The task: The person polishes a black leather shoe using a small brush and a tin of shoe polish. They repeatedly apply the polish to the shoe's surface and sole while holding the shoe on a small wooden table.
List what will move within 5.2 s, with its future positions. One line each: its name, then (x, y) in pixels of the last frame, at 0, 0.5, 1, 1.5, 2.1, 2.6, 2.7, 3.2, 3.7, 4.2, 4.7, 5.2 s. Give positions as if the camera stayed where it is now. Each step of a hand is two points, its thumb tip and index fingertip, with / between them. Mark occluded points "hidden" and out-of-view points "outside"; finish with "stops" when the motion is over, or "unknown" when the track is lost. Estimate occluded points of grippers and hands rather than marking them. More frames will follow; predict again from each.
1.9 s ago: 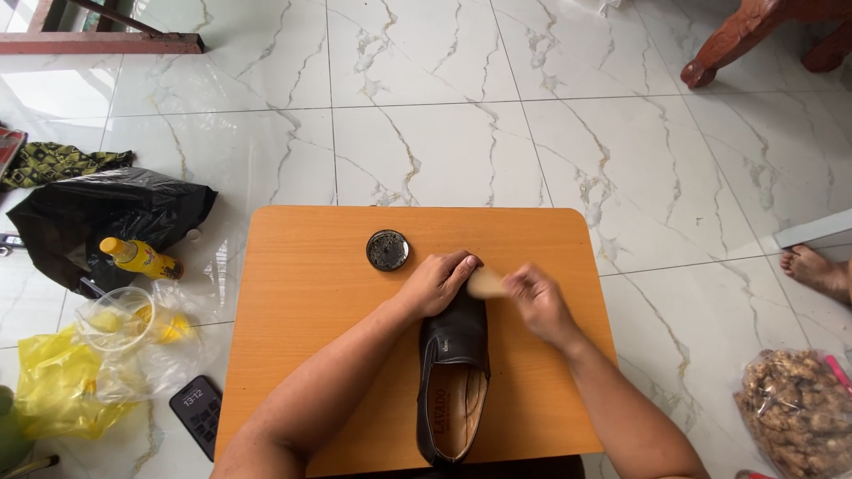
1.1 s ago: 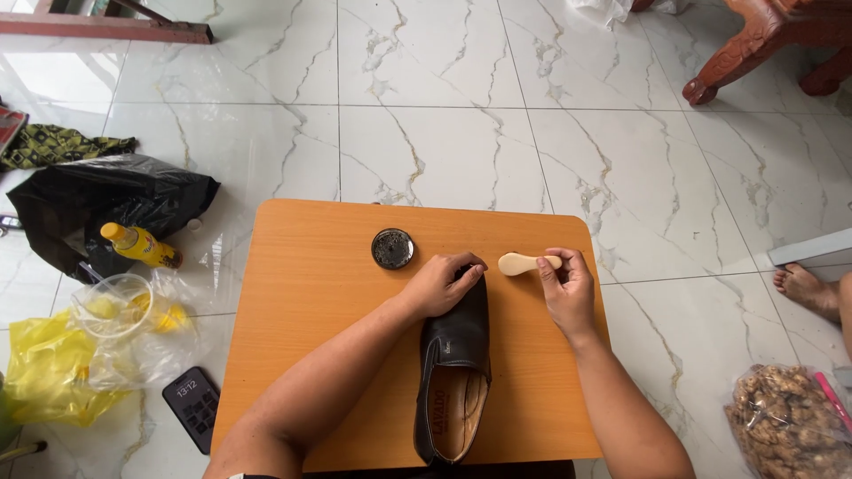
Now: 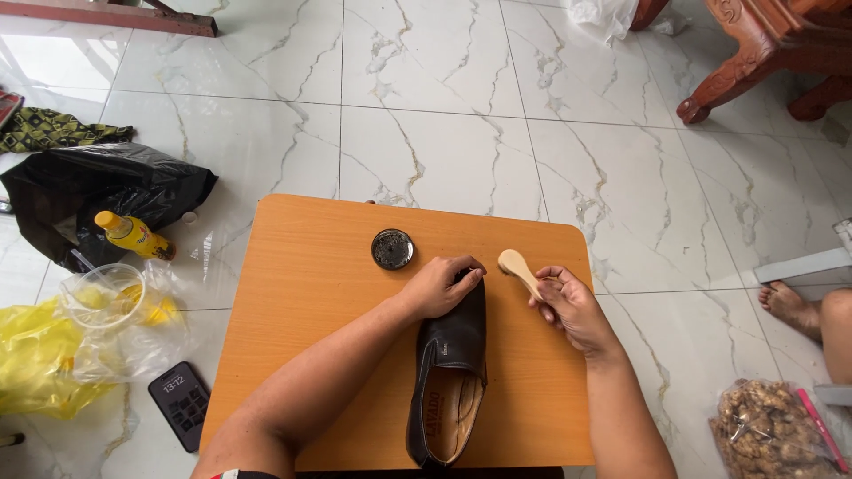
small wooden brush: (520, 271) (515, 278) (516, 288) (516, 299) (511, 296) (515, 262) (518, 267) (509, 264) (506, 271) (533, 287) (473, 332) (488, 300)
left hand: (479, 271)/(483, 274) (480, 271)/(481, 263) (477, 269)/(473, 245) (479, 269)/(474, 245) (478, 268)/(474, 249) (479, 267)/(476, 249) (479, 267)/(476, 249) (480, 269)/(478, 255) (479, 271)/(480, 262) (480, 269)/(480, 274) (478, 270)/(475, 276) (481, 276)/(472, 278)
right hand: (543, 282)/(544, 275) (545, 280)/(550, 277) (551, 279)/(554, 279) (533, 288)/(534, 277) (525, 297)/(518, 280) (536, 272)/(534, 274) (546, 266)/(540, 278) (525, 277)/(533, 270) (510, 290)/(515, 267) (548, 293)/(517, 290) (475, 307)/(486, 324) (490, 289)/(500, 315)

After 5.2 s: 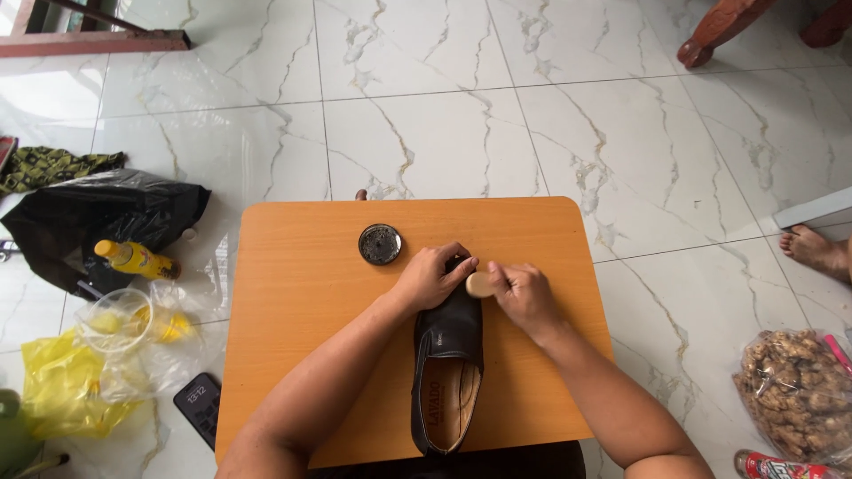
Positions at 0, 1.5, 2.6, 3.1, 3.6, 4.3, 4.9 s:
small wooden brush: (487, 283) (487, 295) (501, 284) (480, 301) (464, 334) (454, 357) (460, 344)
right hand: (487, 273)/(502, 297) (494, 287)/(500, 289) (510, 275)/(518, 287) (488, 290)/(504, 307) (471, 329)/(483, 339) (460, 347)/(476, 351) (468, 341)/(479, 343)

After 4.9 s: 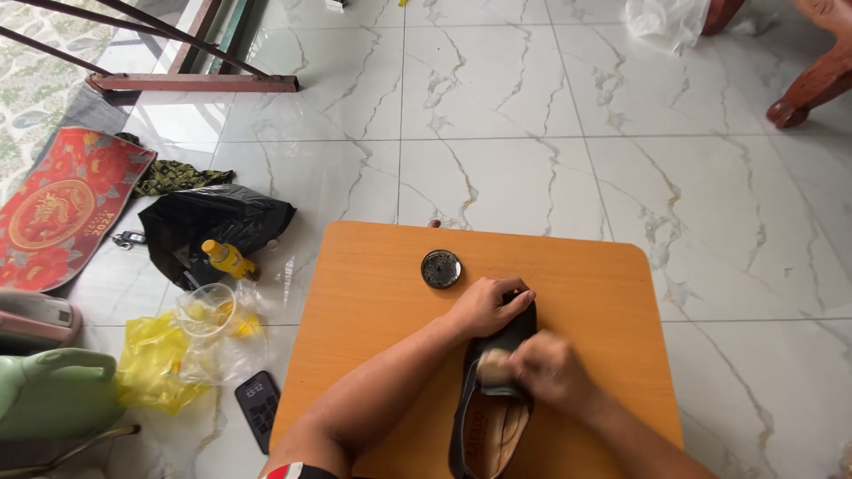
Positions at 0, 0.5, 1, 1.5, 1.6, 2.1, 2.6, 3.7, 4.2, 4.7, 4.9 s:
small wooden brush: (502, 365) (515, 348) (512, 353) (503, 408) (519, 384) (531, 345) (538, 321) (544, 309) (533, 320) (529, 332) (547, 295)
right hand: (509, 363)/(521, 367) (516, 354)/(527, 360) (516, 352)/(527, 362) (505, 381)/(531, 396) (520, 358)/(539, 375) (536, 335)/(547, 347) (544, 310)/(553, 334) (548, 301)/(558, 325) (541, 304)/(555, 329) (532, 312)/(550, 333) (553, 283)/(564, 310)

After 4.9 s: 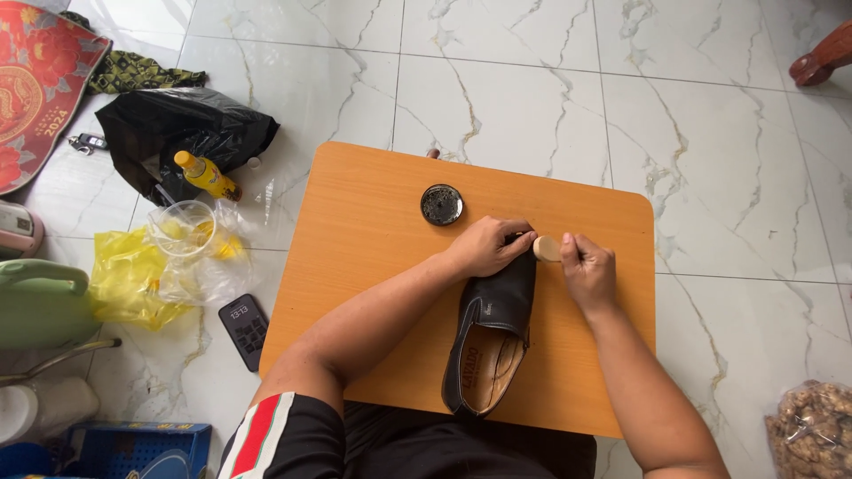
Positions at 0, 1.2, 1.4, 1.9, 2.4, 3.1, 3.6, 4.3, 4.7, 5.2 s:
black leather shoe: (493, 321) (489, 327) (487, 315) (488, 322) (476, 316) (484, 312) (498, 307) (499, 295) (490, 307) (481, 322)
small wooden brush: (554, 250) (547, 262) (538, 277) (544, 266) (536, 292) (550, 276) (519, 340) (513, 342) (505, 349) (528, 318)
left hand: (531, 235)/(530, 244) (529, 234)/(525, 246) (517, 220)/(513, 230) (529, 228)/(509, 244) (542, 237)/(523, 245) (524, 218)/(518, 231) (521, 219)/(515, 231) (514, 214)/(510, 220) (515, 213)/(514, 223) (515, 220)/(515, 231)
right hand: (563, 239)/(568, 268) (560, 247)/(558, 279) (545, 257)/(554, 286) (548, 249)/(541, 253) (554, 271)/(535, 282) (565, 270)/(553, 282) (538, 313)/(539, 319) (521, 324)/(542, 331) (533, 318)/(522, 330) (555, 312)/(546, 327)

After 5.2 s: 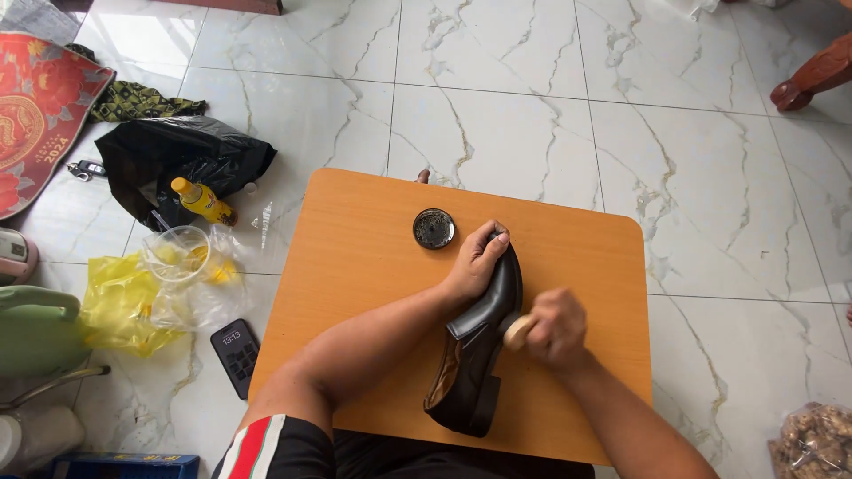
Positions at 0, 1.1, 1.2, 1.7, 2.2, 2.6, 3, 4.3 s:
black leather shoe: (477, 335) (466, 339) (467, 339) (463, 338) (461, 339) (475, 319) (500, 307) (500, 304)
small wooden brush: (520, 330) (539, 311) (541, 313) (525, 332) (546, 286) (547, 275) (563, 261) (531, 302)
left hand: (506, 235)/(507, 246) (535, 264)/(548, 256) (534, 264)/(549, 258) (529, 262)/(533, 251) (530, 263)/(523, 273) (526, 282)/(535, 254) (531, 251)/(541, 241) (513, 278)/(543, 239)
right hand: (546, 323)/(539, 339) (556, 301)/(549, 311) (559, 302)/(551, 312) (548, 309)/(538, 316) (565, 276)/(556, 284) (559, 267)/(554, 269) (564, 257)/(563, 261) (537, 304)/(541, 294)

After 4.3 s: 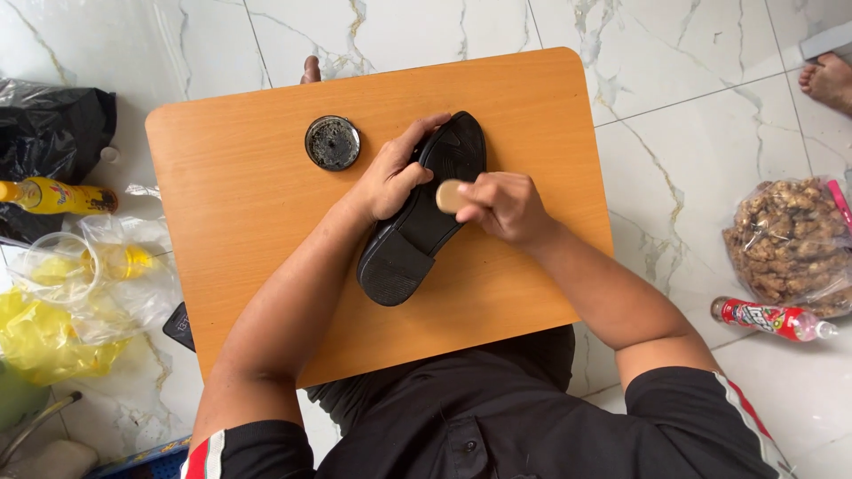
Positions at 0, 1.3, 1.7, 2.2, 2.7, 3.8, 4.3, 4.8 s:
small wooden brush: (458, 197) (450, 164) (432, 199) (457, 152) (475, 113) (429, 212) (491, 106) (486, 114)
left hand: (427, 178)/(450, 114) (409, 141)/(437, 115) (404, 143)/(433, 122) (415, 145)/(439, 130) (429, 150)/(436, 128) (408, 136)/(439, 129) (432, 147)/(441, 127) (423, 142)/(437, 117)
right hand: (465, 197)/(467, 183) (448, 181)/(460, 173) (436, 209)/(437, 199) (460, 170)/(464, 165) (478, 131)/(480, 119) (438, 216)/(427, 209) (495, 107)/(493, 102) (495, 117)/(490, 109)

